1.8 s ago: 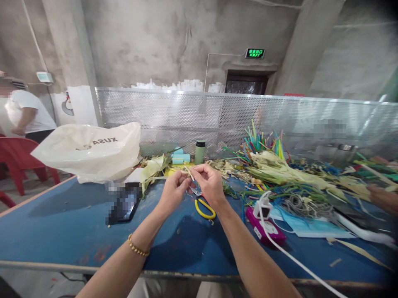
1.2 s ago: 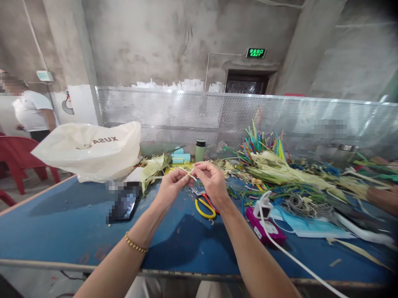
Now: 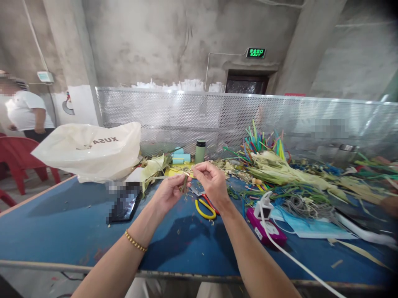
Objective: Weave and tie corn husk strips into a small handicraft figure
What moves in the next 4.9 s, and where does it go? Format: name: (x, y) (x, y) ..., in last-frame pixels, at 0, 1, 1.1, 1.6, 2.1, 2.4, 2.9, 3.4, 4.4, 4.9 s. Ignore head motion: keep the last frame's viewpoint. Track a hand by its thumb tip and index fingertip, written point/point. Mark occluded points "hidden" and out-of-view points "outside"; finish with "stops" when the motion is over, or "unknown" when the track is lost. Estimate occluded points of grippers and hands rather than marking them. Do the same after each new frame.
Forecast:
left hand: (188, 176)/(189, 177) (194, 180)/(192, 186) (195, 182)/(195, 184) (197, 184)/(195, 192) (191, 177)/(195, 183) (193, 179)/(194, 186) (195, 181)/(194, 185) (191, 179)/(191, 181) (192, 179)/(192, 182) (194, 181)/(194, 185)
right hand: (195, 170)/(194, 173) (194, 170)/(195, 173) (194, 170)/(195, 173) (192, 175)/(191, 179) (198, 170)/(196, 173) (194, 175)/(192, 179) (193, 179)/(194, 184) (201, 167)/(198, 175) (192, 178)/(191, 181) (194, 179)/(193, 183)

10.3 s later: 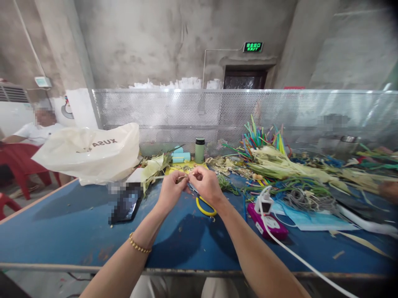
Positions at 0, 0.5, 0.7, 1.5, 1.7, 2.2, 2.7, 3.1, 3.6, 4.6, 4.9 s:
small corn husk figure: (187, 175) (188, 175) (188, 175) (187, 177) (187, 177) (189, 178) (187, 178) (186, 176) (179, 171) (185, 176) (187, 177)
tangle of green thread: (228, 185) (228, 185) (228, 185) (228, 185) (228, 185) (228, 185) (228, 185) (228, 185) (221, 185) (212, 186) (213, 190)
left hand: (190, 178)/(189, 180) (192, 177)/(189, 181) (190, 180)/(188, 184) (191, 178)/(185, 180) (191, 178)/(183, 180) (193, 181)/(188, 182) (188, 182)/(186, 182) (187, 179)/(185, 178) (181, 174)/(179, 173) (187, 177)/(186, 177) (190, 179)/(188, 178)
right hand: (190, 175)/(190, 179) (190, 175)/(190, 177) (188, 176)/(190, 180) (189, 178)/(191, 182) (188, 178)/(191, 182) (189, 179)/(191, 182) (187, 177)/(188, 180) (190, 171)/(190, 175) (205, 175)/(203, 178) (210, 156)/(212, 159) (204, 162)/(204, 164)

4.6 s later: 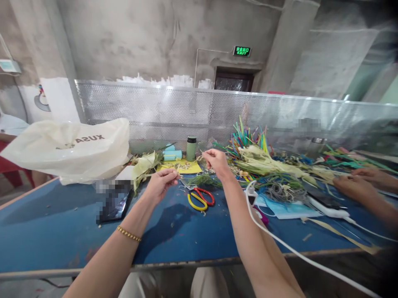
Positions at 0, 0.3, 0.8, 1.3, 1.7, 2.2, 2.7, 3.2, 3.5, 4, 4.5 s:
small corn husk figure: (178, 172) (181, 174) (181, 174) (173, 172) (158, 166) (172, 170) (175, 173) stops
tangle of green thread: (204, 181) (205, 186) (204, 194) (200, 187) (215, 184) (218, 184) (223, 186) stops
left hand: (180, 174)/(179, 174) (183, 175)/(181, 174) (184, 179)/(183, 178) (176, 172)/(172, 173) (161, 165)/(158, 165) (173, 170)/(171, 170) (175, 174)/(173, 175) (179, 178)/(177, 177) (180, 176)/(178, 176) (179, 176)/(177, 175) (176, 173)/(178, 174)
right hand: (202, 153)/(204, 156) (197, 159)/(197, 161) (185, 177)/(184, 180) (191, 172)/(191, 174) (210, 171)/(211, 172) (181, 180)/(175, 177) (184, 172)/(182, 173) (177, 176)/(176, 177) stops

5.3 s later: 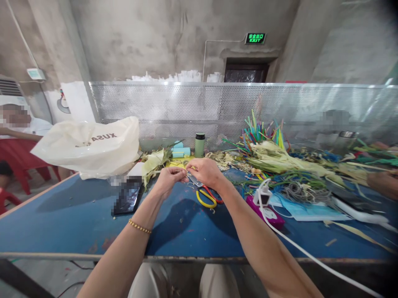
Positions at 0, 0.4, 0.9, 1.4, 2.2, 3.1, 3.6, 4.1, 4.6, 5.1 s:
small corn husk figure: (186, 171) (186, 171) (184, 170) (189, 172) (187, 170) (186, 169) (183, 166) (187, 171) (184, 165) (182, 164)
tangle of green thread: (234, 183) (234, 183) (234, 183) (212, 192) (211, 193) (211, 193) (210, 193) (211, 193) (210, 194) (205, 194)
left hand: (190, 173)/(188, 173) (190, 175)/(187, 175) (185, 169)/(182, 170) (191, 180)/(193, 181) (187, 176)/(189, 180) (188, 175)/(188, 180) (183, 166)/(182, 167) (188, 177)/(188, 182) (183, 165)/(182, 167) (182, 166)/(181, 166)
right hand: (189, 169)/(186, 170) (189, 168)/(187, 170) (189, 174)/(186, 176) (189, 168)/(189, 170) (189, 169)/(187, 170) (188, 169)/(187, 170) (184, 169)/(184, 172) (188, 170)/(188, 172) (186, 169)/(184, 172) (179, 163)/(183, 169)

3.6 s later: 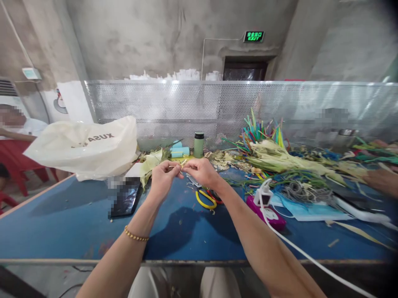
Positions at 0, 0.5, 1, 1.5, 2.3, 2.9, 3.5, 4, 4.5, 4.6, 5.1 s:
left hand: (182, 166)/(181, 167) (187, 177)/(186, 183) (182, 165)/(180, 167) (180, 167)/(179, 167) (187, 171)/(183, 168) (183, 167)/(182, 169) (185, 168)/(184, 168) (182, 166)/(179, 167) (190, 173)/(186, 175) (189, 172)/(187, 172) (186, 168)/(184, 167)
right hand: (183, 169)/(183, 173) (186, 170)/(186, 172) (184, 169)/(183, 173) (177, 164)/(181, 169) (190, 162)/(192, 166) (184, 168)/(188, 171) (183, 167)/(186, 170) (184, 164)/(184, 172) (184, 168)/(183, 169) (185, 167)/(185, 168) (190, 171)/(188, 172)

